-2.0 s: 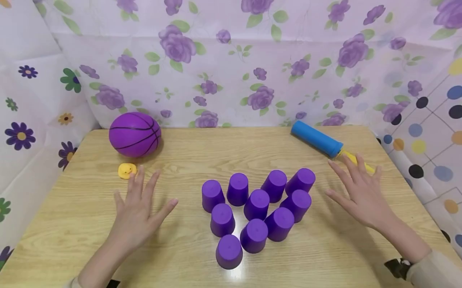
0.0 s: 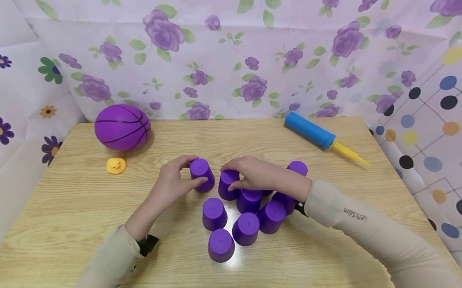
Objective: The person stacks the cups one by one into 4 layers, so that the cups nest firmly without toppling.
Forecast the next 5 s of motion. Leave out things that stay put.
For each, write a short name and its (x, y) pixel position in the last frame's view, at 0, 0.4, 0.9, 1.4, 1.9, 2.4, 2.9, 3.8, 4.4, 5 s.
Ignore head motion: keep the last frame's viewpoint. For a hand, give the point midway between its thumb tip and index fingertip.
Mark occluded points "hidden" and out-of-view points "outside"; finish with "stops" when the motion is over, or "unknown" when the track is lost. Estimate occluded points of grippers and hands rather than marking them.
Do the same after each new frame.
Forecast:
purple plastic cup: (202, 174) (204, 156) (216, 147) (211, 146) stops
purple plastic cup: (229, 185) (229, 184) (229, 184) (230, 185) (230, 185) (229, 180) (243, 148) (237, 140) (232, 147) (236, 153)
left hand: (201, 168) (204, 149) (215, 140) (210, 140) (207, 152) (222, 209) (219, 208) (215, 210) stops
right hand: (223, 178) (223, 178) (223, 178) (223, 178) (222, 178) (223, 172) (242, 140) (234, 134) (228, 141) (236, 141)

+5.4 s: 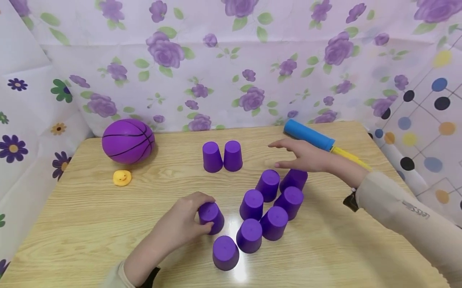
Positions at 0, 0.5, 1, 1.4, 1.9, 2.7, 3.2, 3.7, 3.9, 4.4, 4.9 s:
purple plastic cup: (212, 218) (219, 187) (246, 160) (260, 149) (258, 145) (254, 156) (252, 154) stops
purple plastic cup: (294, 179) (294, 179) (294, 179) (294, 179) (296, 178) (296, 178) (295, 178) (297, 178) (299, 177) (298, 170) (289, 157)
left hand: (212, 213) (214, 181) (240, 155) (256, 143) (258, 139) (254, 148) (253, 147) (251, 151) (246, 172) (252, 198) (254, 199)
right hand: (268, 155) (293, 160) (294, 165) (294, 170) (293, 174) (293, 176) (292, 176) (293, 176) (296, 174) (296, 165) (288, 152)

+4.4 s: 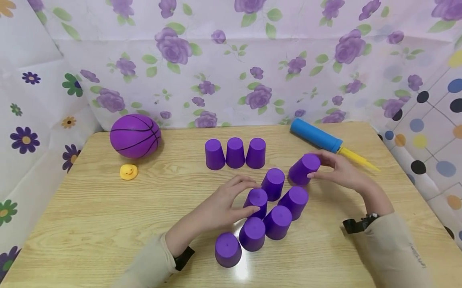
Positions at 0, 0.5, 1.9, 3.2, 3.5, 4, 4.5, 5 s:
purple plastic cup: (304, 170) (295, 156) (276, 151) stops
purple plastic cup: (256, 202) (256, 203) (256, 203) (256, 203) (256, 203) (255, 202) (242, 182) (224, 145)
left hand: (256, 196) (258, 198) (258, 200) (257, 200) (257, 200) (256, 199) (243, 176) (225, 140)
right hand: (302, 165) (294, 152) (273, 147) (284, 152) (289, 171) (290, 192) (288, 197) (288, 198)

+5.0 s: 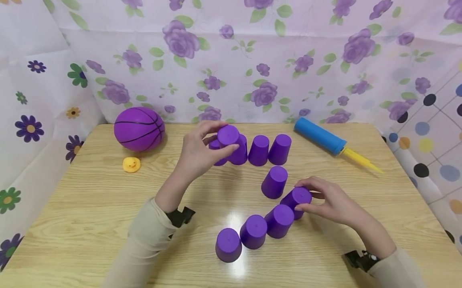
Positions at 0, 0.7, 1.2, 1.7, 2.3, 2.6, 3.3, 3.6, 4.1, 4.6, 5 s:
purple plastic cup: (230, 142) (232, 129) stops
purple plastic cup: (297, 201) (297, 201) (297, 202) (297, 204) (297, 204) (298, 205) (305, 206) (313, 199) (305, 173) (292, 140) (271, 129)
left hand: (231, 136) (230, 121) (230, 120) (229, 121) (220, 129) (235, 142) (281, 171) (279, 173) (279, 175) stops
right hand: (292, 197) (292, 196) (292, 197) (292, 199) (292, 199) (292, 199) (300, 201) (309, 193) (303, 162) (290, 131) (269, 119)

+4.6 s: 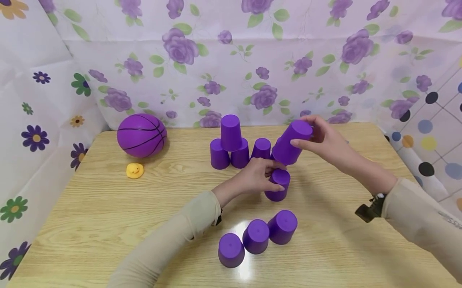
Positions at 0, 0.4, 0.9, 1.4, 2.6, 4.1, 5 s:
purple plastic cup: (292, 142) (271, 132) (257, 133) (251, 132) (252, 135) stops
purple plastic cup: (278, 185) (277, 185) (276, 184) (276, 184) (277, 176) (280, 119) (281, 130)
left hand: (281, 179) (280, 179) (279, 179) (279, 179) (282, 169) (283, 109) (283, 122)
right hand: (290, 133) (269, 122) (254, 125) (249, 124) (284, 139) (279, 217) (281, 219)

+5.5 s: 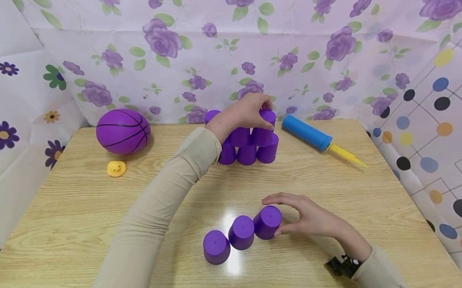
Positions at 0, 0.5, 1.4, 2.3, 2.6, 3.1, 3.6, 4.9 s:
purple plastic cup: (267, 222) (267, 222) (280, 213) (286, 150) (284, 130) (271, 109) (260, 101) (255, 100)
left hand: (268, 120) (269, 119) (239, 206) (221, 243) (220, 242) (219, 245) (217, 249) (217, 251)
right hand: (266, 216) (264, 217) (273, 210) (278, 152) (277, 130) (263, 103) (251, 92) (249, 90)

